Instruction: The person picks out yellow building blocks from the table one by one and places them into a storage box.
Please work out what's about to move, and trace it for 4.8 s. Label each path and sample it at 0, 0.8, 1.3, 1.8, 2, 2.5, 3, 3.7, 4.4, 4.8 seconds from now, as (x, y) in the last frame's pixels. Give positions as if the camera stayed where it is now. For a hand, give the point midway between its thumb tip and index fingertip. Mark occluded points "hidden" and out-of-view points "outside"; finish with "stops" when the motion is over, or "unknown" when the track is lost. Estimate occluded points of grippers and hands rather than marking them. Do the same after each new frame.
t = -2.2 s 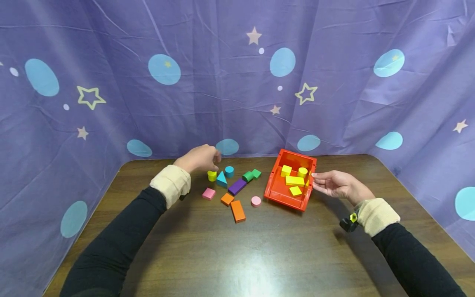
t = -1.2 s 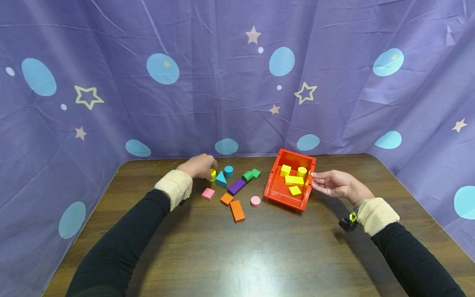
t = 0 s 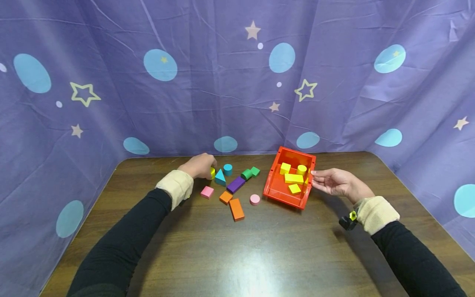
yellow cylinder block: (212, 173) (213, 172) (213, 172) (209, 171) (208, 170) (209, 166) (217, 157) (225, 155) (237, 158) (245, 160)
left hand: (207, 174) (207, 176) (205, 176) (203, 174) (203, 173) (205, 168) (215, 159) (222, 158) (234, 161) (242, 163)

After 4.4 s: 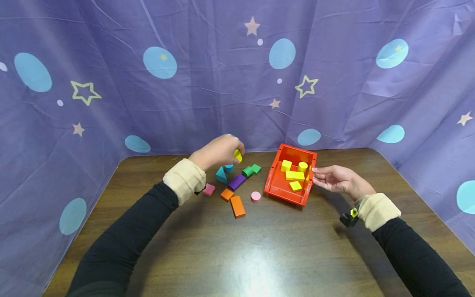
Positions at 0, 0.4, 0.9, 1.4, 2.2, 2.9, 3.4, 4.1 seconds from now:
yellow cylinder block: (237, 156) (246, 157) (257, 160) (268, 162) (282, 164) (289, 163) hidden hidden
left hand: (234, 159) (242, 161) (254, 163) (264, 166) (278, 167) (283, 162) (283, 164) (284, 166)

